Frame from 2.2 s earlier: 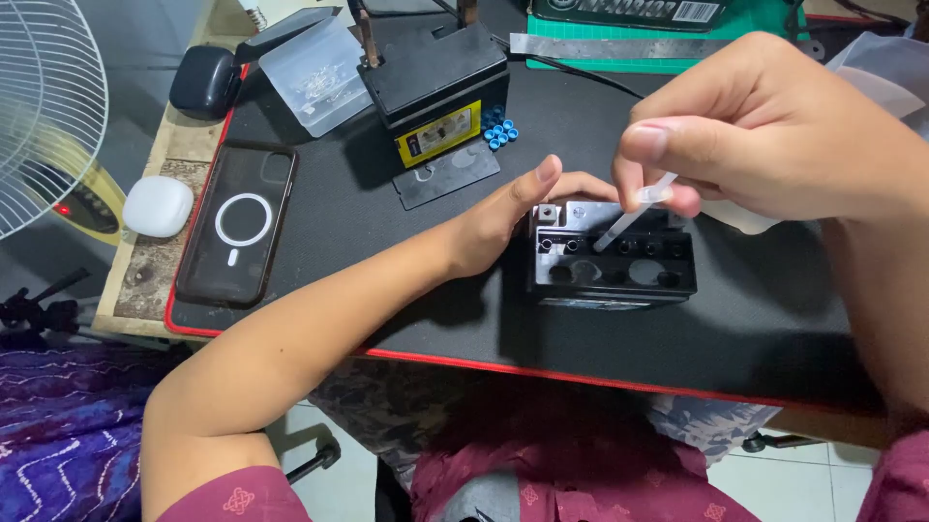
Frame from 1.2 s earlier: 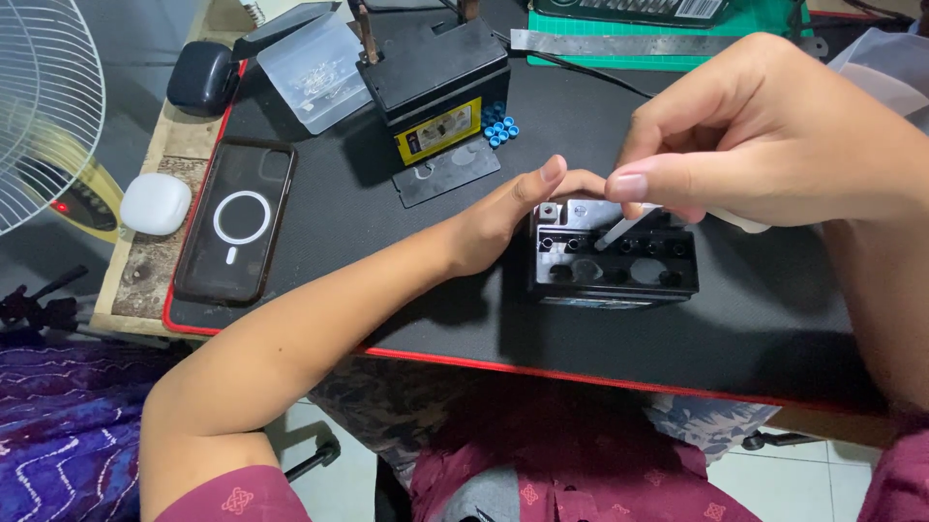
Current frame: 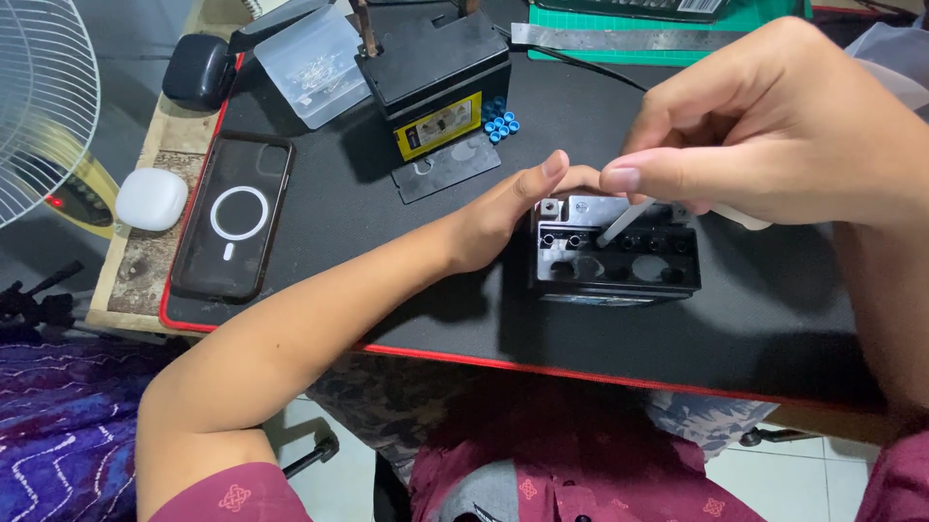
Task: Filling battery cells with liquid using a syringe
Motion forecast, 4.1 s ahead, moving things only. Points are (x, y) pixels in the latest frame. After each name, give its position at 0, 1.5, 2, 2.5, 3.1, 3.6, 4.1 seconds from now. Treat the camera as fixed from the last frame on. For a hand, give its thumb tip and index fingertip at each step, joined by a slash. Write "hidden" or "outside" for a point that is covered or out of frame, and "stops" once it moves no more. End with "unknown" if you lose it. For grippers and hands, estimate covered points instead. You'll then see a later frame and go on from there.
clear plastic syringe: (626, 219) hidden hidden outside (909, 94) outside outside
left hand: (561, 157)/(637, 200) (555, 153)/(631, 197) (617, 128)/(682, 127) outside (892, 185)/outside (840, 197)/outside (832, 191)/outside

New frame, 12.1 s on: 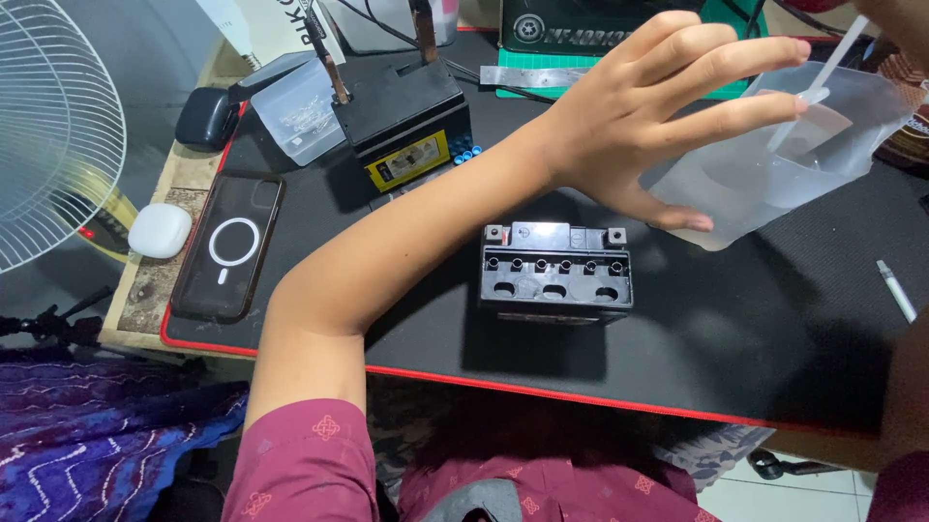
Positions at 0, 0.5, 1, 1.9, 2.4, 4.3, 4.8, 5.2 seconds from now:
clear plastic syringe: (816, 90) (817, 65) (818, 77) (822, 85) (830, 92) (863, 32) (723, 200) (678, 204)
left hand: (718, 229)/(796, 105) (712, 233)/(798, 104) (710, 241)/(796, 106) (716, 252)/(811, 111) (711, 255)/(806, 117) (502, 152)/(553, 205) (490, 162)/(574, 226) (493, 169)/(574, 234)

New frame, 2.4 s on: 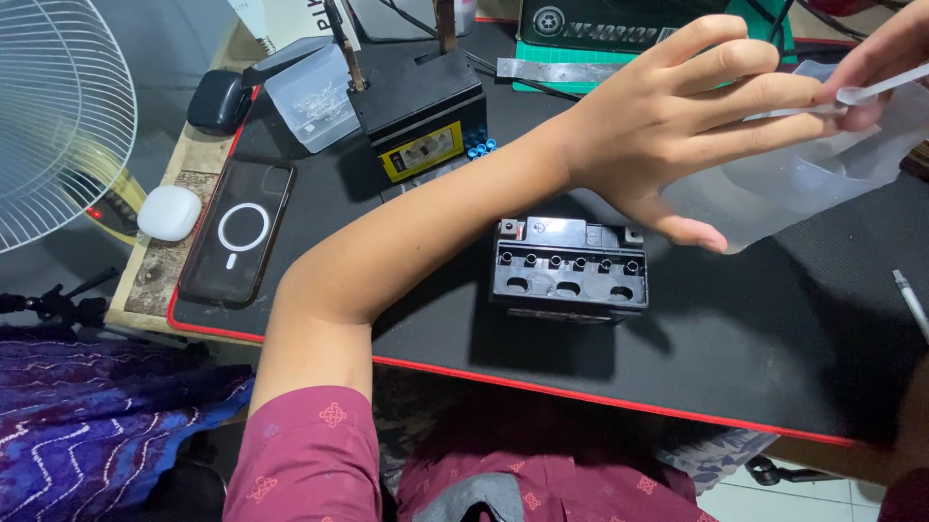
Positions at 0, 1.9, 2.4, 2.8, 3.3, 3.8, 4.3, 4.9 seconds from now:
clear plastic syringe: (851, 96) (885, 36) (737, 201) (692, 204) (697, 205) (662, 205) (647, 212) (646, 223)
left hand: (725, 255)/(829, 118) (517, 144)/(565, 200) (504, 154)/(585, 221) (507, 161)/(585, 229) stops
right hand: (869, 101)/(813, 102) outside/(889, 35) (850, 129)/(771, 180) (746, 166)/(696, 204) (740, 159)/(695, 209) (686, 166)/(639, 220) (719, 197)/(638, 217) (710, 198)/(634, 236)

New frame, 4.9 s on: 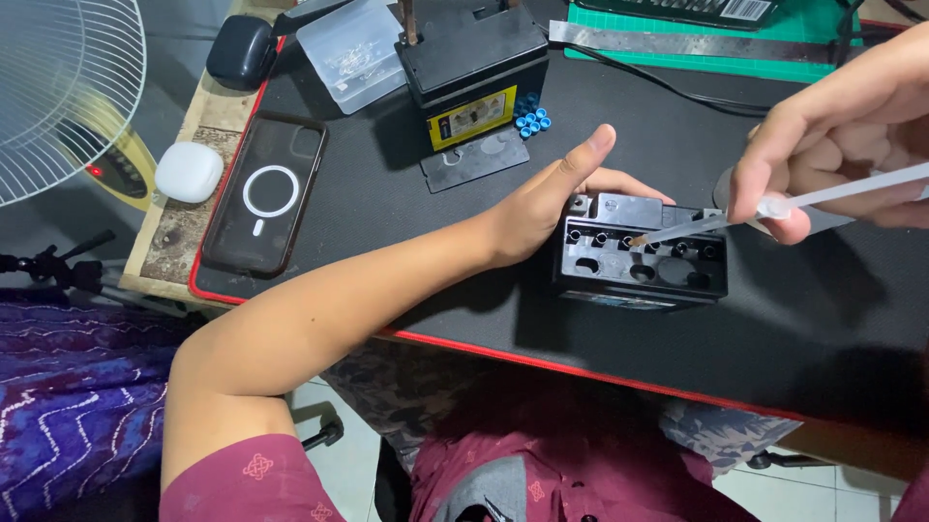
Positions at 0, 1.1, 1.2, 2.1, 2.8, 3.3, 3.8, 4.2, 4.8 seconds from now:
clear plastic syringe: (775, 206) (747, 185) (739, 190) (725, 179) (726, 185) (727, 185) (724, 187) stops
right hand: (899, 178)/(739, 220) (822, 112)/(705, 198) (835, 112)/(694, 202) (904, 30)/(681, 192) (917, 46)/(689, 205) (887, 60)/(690, 207) (852, 83)/(688, 208) (847, 84)/(688, 213) (830, 81)/(690, 209)

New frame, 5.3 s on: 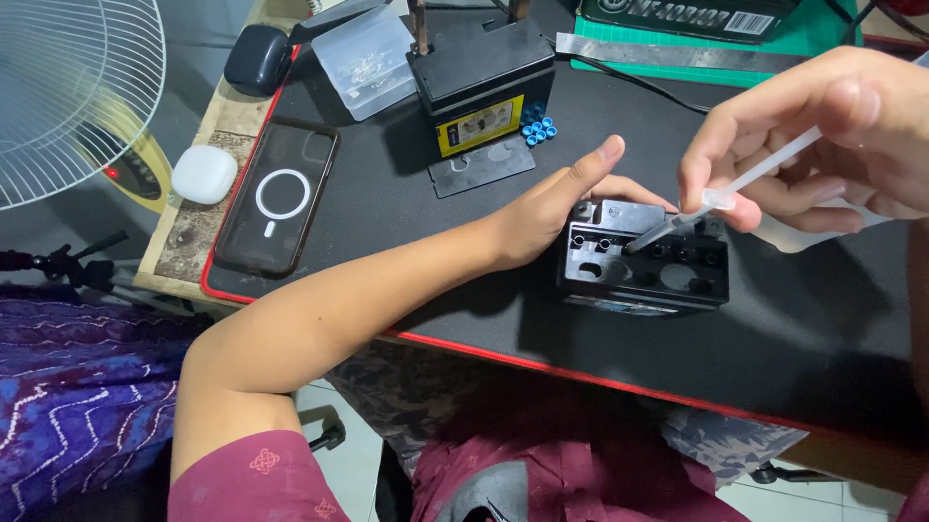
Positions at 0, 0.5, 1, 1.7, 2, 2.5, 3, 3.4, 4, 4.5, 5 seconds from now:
clear plastic syringe: (721, 196) (719, 198) (718, 200) (717, 201) (716, 200) (717, 199) (718, 200) (709, 201) stops
right hand: (825, 94)/(692, 215) (820, 112)/(697, 216) (803, 122)/(695, 216) (801, 130)/(691, 213) (792, 132)/(690, 209) (796, 131)/(690, 211) (796, 134)/(690, 210) (773, 136)/(681, 207) (765, 150)/(681, 212) stops

